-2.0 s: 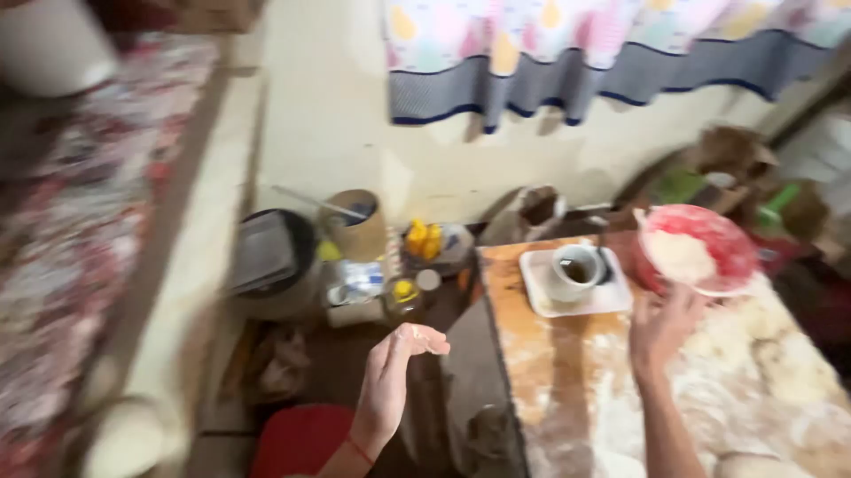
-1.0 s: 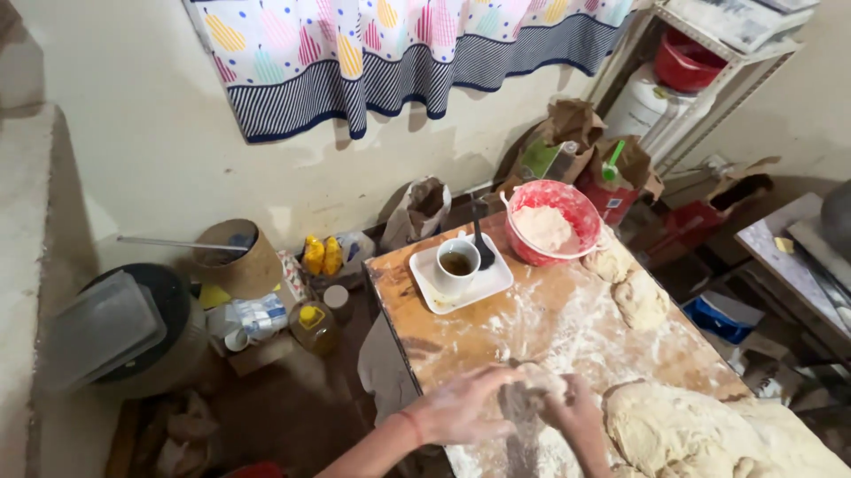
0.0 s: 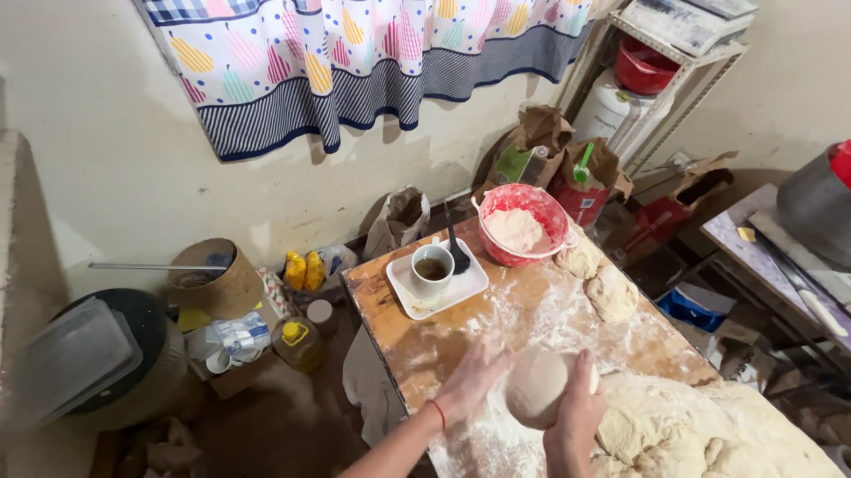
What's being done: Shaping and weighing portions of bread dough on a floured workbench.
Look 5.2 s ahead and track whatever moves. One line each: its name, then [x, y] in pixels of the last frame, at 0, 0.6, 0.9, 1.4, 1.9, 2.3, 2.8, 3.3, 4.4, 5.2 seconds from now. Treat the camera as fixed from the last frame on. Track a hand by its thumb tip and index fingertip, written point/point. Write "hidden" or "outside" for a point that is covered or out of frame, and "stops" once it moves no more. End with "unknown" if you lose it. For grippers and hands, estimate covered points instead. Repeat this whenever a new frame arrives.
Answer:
dough portion: [543, 386] [498, 341] [530, 399] [527, 389] [542, 381] [551, 377] [542, 379] [534, 378] [518, 378] [92, 388]
left hand: [516, 354]/[493, 328] [490, 330]/[499, 330] [525, 371]/[531, 414] [521, 348]/[523, 367] [522, 341]/[522, 351] [563, 374]/[559, 363] [521, 343]/[500, 317] [542, 344]/[553, 343] [517, 341]/[520, 337] outside/[85, 448]
right hand: [589, 358]/[571, 357] [527, 388]/[519, 367] [563, 380]/[541, 366] [579, 362]/[555, 345] [542, 379]/[572, 361] [598, 370]/[573, 334] [577, 369]/[574, 357] [577, 350]/[552, 320] [572, 351]/[535, 323] [100, 380]/[126, 339]

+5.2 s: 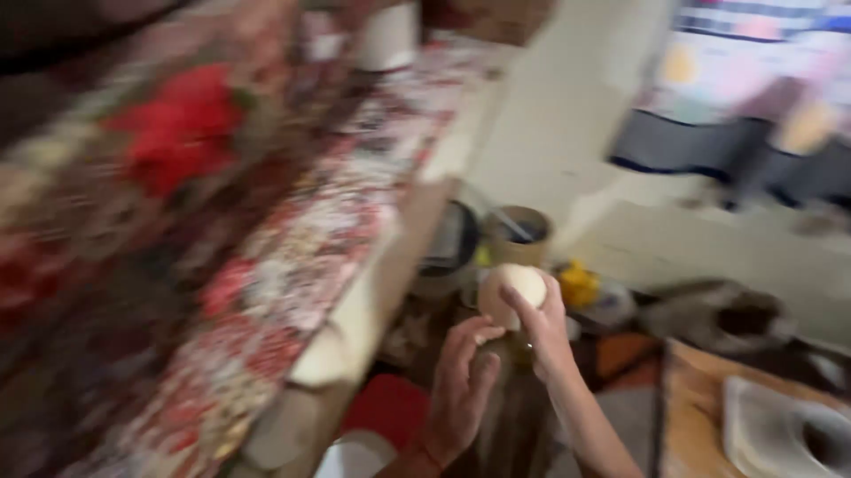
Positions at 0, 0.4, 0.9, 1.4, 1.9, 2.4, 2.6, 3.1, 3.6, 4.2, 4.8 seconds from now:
left hand: [492, 353]/[499, 334] [395, 373]/[410, 365] [578, 373]/[585, 379] [705, 464]/outside outside outside outside outside outside outside outside
right hand: [509, 289]/[526, 270] [346, 313]/[335, 286] [760, 421]/[766, 409] outside outside outside outside outside outside outside outside

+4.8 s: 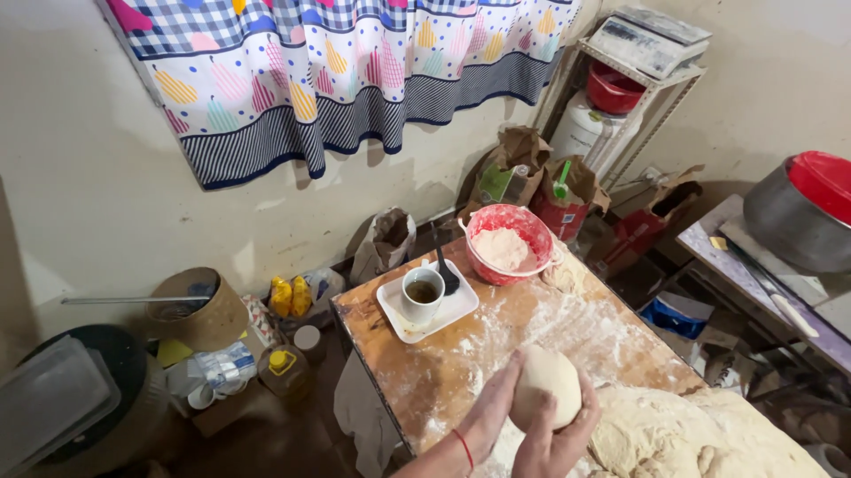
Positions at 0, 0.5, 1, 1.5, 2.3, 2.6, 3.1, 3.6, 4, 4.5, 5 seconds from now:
dough portion: [545, 389] [549, 393] [544, 382] [543, 398] [545, 389] [523, 393] [437, 364] outside hidden hidden hidden
left hand: [516, 355]/[540, 360] [560, 386]/[564, 374] [526, 361]/[498, 334] [563, 372]/[566, 369] [528, 355]/[555, 350] [524, 362]/[532, 359] [432, 382]/[415, 356] outside outside outside [348, 409]/[350, 392]
right hand: [552, 395]/[586, 376] [603, 382]/[578, 346] [579, 389]/[565, 368] [599, 373]/[561, 340] [620, 387]/[585, 329] [555, 360]/[539, 328] [451, 354]/[436, 342] outside outside [159, 424]/[132, 416] [574, 279]/[589, 247]

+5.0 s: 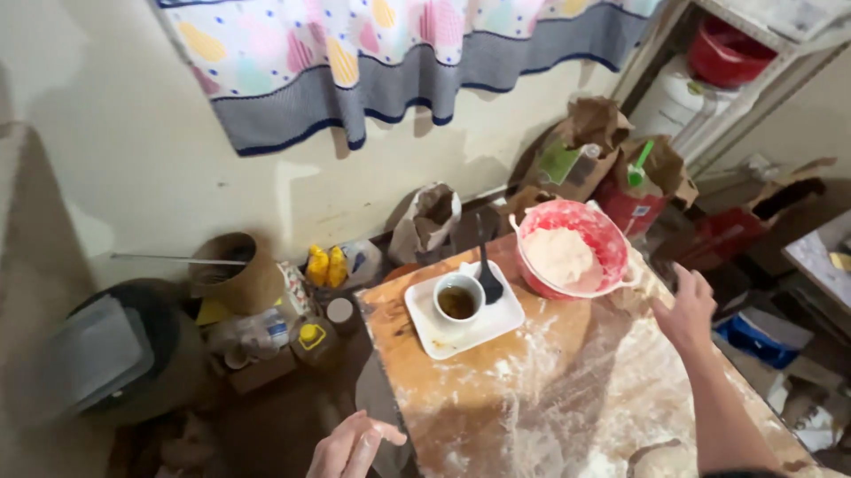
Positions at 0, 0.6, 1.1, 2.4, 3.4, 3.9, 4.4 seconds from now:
dough portion: [638, 289] [601, 364] [599, 466] outside outside outside outside
left hand: [372, 444]/[375, 426] [414, 430]/[419, 417] [529, 414]/[538, 430] [563, 409]/[564, 415] [597, 436]/[584, 425] [584, 412]/[611, 426] [634, 469]/[614, 442]
right hand: [651, 299]/[677, 264] [594, 390]/[597, 367] [605, 457]/[609, 434] [623, 450]/[670, 416] [662, 444]/[621, 408] [616, 470]/[658, 453] outside/[647, 438]

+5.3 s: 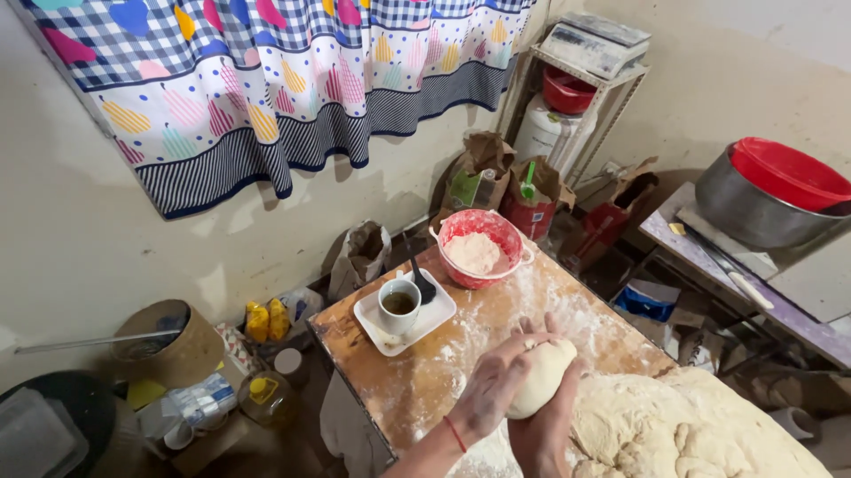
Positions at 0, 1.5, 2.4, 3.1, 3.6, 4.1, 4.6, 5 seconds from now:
dough portion: [537, 377] [470, 351] outside outside stops
left hand: [529, 359]/[552, 341] [426, 318]/[452, 316] outside outside outside outside outside outside
right hand: [587, 353]/[555, 316] [526, 378]/[492, 348] outside [144, 467]/[141, 454] outside outside outside outside

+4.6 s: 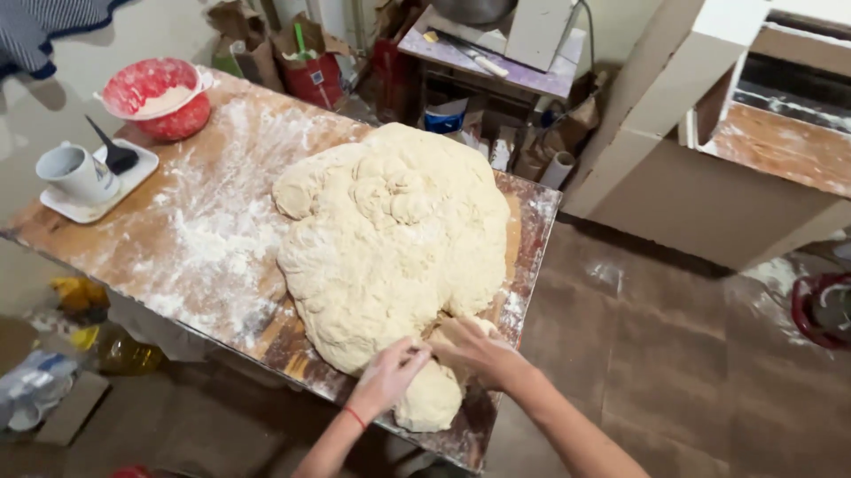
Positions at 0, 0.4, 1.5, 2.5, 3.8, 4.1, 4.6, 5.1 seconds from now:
dough portion: [465, 340] [468, 340] [561, 83] [311, 70] [238, 123] stops
left hand: [427, 355]/[428, 351] [427, 295]/[429, 297] [504, 121]/[515, 101] [347, 112]/[334, 122] [319, 110]/[309, 124] [333, 114]/[322, 125] [423, 139]/[412, 155] [408, 141]/[394, 155]
right hand: [471, 375]/[427, 342] [492, 355]/[461, 334] [583, 94]/[539, 52] [310, 60]/[289, 59] [168, 75]/[161, 89] [176, 100]/[167, 112] [239, 139]/[234, 150] [184, 126]/[163, 146]

